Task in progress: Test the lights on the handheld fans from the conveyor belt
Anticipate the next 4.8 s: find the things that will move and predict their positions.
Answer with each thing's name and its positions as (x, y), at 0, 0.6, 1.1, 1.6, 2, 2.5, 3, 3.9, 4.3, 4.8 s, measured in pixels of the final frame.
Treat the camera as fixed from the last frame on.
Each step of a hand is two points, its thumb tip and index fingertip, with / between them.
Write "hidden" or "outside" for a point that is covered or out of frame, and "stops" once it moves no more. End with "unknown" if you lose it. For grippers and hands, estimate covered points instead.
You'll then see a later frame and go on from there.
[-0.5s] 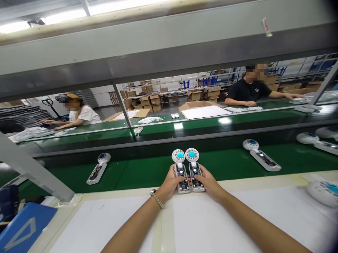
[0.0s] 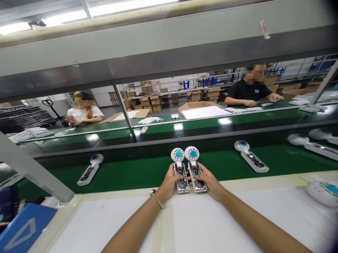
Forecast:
white handheld fan: (180, 170) (170, 175) (168, 162) (54, 172) stops
white handheld fan: (195, 169) (203, 164) (186, 162) (188, 167) (71, 178) stops
white handheld fan: (251, 157) (251, 157) (251, 157) (209, 158) (177, 189) (182, 189) (185, 187) (187, 185) stops
left hand: (184, 174)/(181, 165) (169, 159)/(172, 166) (178, 170)/(176, 162) (184, 177)/(186, 166) (184, 178)/(183, 162) (184, 176)/(185, 163) (181, 176)/(184, 161) (180, 178)/(184, 161) stops
right hand: (195, 173)/(192, 164) (202, 164)/(205, 155) (238, 156)/(241, 153) (211, 164)/(211, 162) (191, 185)/(185, 176) (192, 187)/(184, 176) (191, 187)/(184, 175) (193, 192)/(185, 176) stops

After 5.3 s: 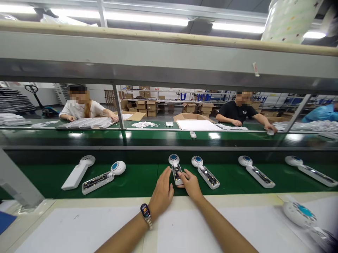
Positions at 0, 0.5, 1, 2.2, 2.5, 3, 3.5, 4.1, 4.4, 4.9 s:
white handheld fan: (176, 171) (53, 161) stops
white handheld fan: (205, 172) (195, 173) (182, 188) (171, 198) (171, 197) (172, 197) (174, 197) (175, 195) (183, 179) (185, 170)
white handheld fan: (256, 171) (256, 171) (256, 171) (256, 171) (256, 171) (256, 171) (256, 171) (256, 171) (256, 171) (165, 173)
left hand: (171, 186)/(173, 171) (173, 190)/(181, 185) (169, 184)/(170, 168) (172, 188)/(174, 170) (171, 188)/(174, 170) (169, 190)/(173, 170) (168, 189)/(173, 170) (170, 187)/(169, 168) (174, 186)/(172, 171) (175, 190)/(175, 181)
right hand: (179, 173)/(179, 170) (199, 171)/(200, 172) (181, 185)/(182, 182) (177, 198)/(174, 186) (177, 198)/(174, 186) (178, 202)/(173, 189) (178, 202)/(172, 189) (180, 198)/(174, 185) (190, 183)/(188, 172) (191, 178)/(205, 168)

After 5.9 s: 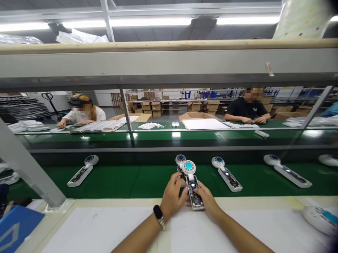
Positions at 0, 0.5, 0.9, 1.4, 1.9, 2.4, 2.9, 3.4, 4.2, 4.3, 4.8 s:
white handheld fan: (193, 186) (188, 198) (187, 198) (187, 197) (187, 198) (187, 197) (187, 197) (191, 174) (182, 180) stops
white handheld fan: (227, 174) (227, 174) (227, 174) (227, 174) (227, 174) (227, 174) (227, 174) (166, 170) (173, 177) (177, 182) (185, 189)
white handheld fan: (287, 171) (287, 171) (287, 171) (287, 171) (287, 171) (287, 171) (287, 171) (287, 171) (215, 181) (213, 192) (205, 193)
left hand: (187, 191)/(188, 183) (183, 183)/(185, 174) (183, 183)/(185, 175) (183, 182)/(185, 174) (183, 182)/(184, 174) (183, 182)/(185, 174) (181, 180)/(181, 171) (170, 176)/(159, 169) (179, 180)/(174, 172) (184, 185)/(177, 175) (188, 193)/(185, 182)
right hand: (193, 187)/(191, 181) (186, 199)/(182, 192) (186, 199)/(182, 191) (186, 199)/(182, 190) (187, 204)/(182, 190) (188, 204)/(182, 191) (187, 205)/(182, 188) (195, 187)/(195, 175) (207, 181)/(207, 176) (202, 189)/(202, 182) (200, 192)/(198, 178)

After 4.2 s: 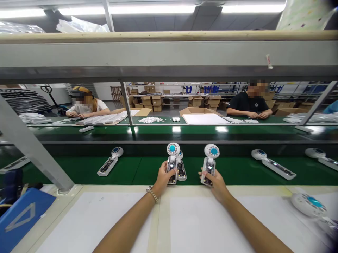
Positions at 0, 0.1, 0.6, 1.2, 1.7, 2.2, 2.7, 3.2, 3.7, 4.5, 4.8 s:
white handheld fan: (172, 164) (176, 168) (185, 174) (187, 172) (188, 172) (187, 173) (187, 173) (187, 173) (188, 173) (184, 181) (174, 168)
white handheld fan: (210, 164) (207, 171) (200, 172) (203, 170) (203, 170) (202, 171) (201, 171) (202, 171) (202, 172) (212, 178) (214, 165)
left hand: (178, 168)/(173, 162) (183, 173)/(176, 164) (186, 180)/(183, 171) (189, 180)/(184, 170) (189, 180)/(184, 170) (189, 180)/(184, 170) (189, 183)/(184, 170) (189, 182)/(184, 171) (190, 183)/(184, 171) (178, 165)/(188, 178) (173, 163)/(173, 166)
right hand: (204, 170)/(205, 166) (199, 176)/(199, 171) (197, 179)/(196, 168) (197, 177)/(195, 168) (197, 178)/(195, 167) (197, 177)/(195, 168) (196, 180)/(194, 168) (196, 180)/(194, 168) (197, 180)/(195, 168) (212, 166)/(203, 178) (212, 163)/(209, 165)

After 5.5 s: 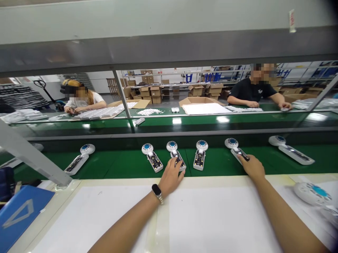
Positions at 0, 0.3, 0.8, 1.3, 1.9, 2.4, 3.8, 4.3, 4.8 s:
white handheld fan: (176, 155) (172, 156) (179, 157) (181, 175) (185, 175) (187, 174) (188, 175) (190, 175) (194, 175)
white handheld fan: (237, 150) (231, 149) (242, 170) (208, 175) (209, 174) stops
left hand: (185, 171)/(184, 161) (176, 162)/(168, 155) (178, 164)/(172, 150) (181, 175)/(178, 166) (185, 176)/(179, 167) (186, 178)/(181, 168) (186, 182)/(181, 168) (187, 182)/(181, 169) (186, 181)/(182, 165)
right hand: (239, 155)/(244, 157) (230, 151)/(232, 156) (208, 166)/(209, 154) (200, 174)/(198, 163) (199, 173)/(197, 162) (199, 173)/(198, 161) (199, 177)/(198, 163) stops

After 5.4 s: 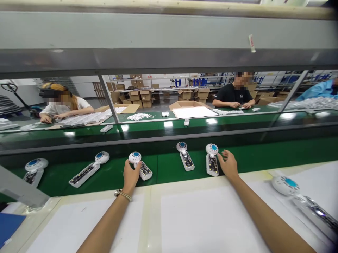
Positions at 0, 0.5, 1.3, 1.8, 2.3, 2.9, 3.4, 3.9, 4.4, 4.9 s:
white handheld fan: (140, 165) (13, 194) stops
white handheld fan: (185, 156) (174, 155) (160, 183) stops
left hand: (142, 161)/(135, 159) (155, 173)/(158, 163) (152, 173)/(155, 160) (154, 174)/(159, 162) stops
right hand: (217, 154)/(220, 151) (174, 164)/(177, 156) (160, 186)/(157, 181) (158, 186)/(158, 182) (158, 186)/(157, 181) (161, 192)/(157, 181) stops

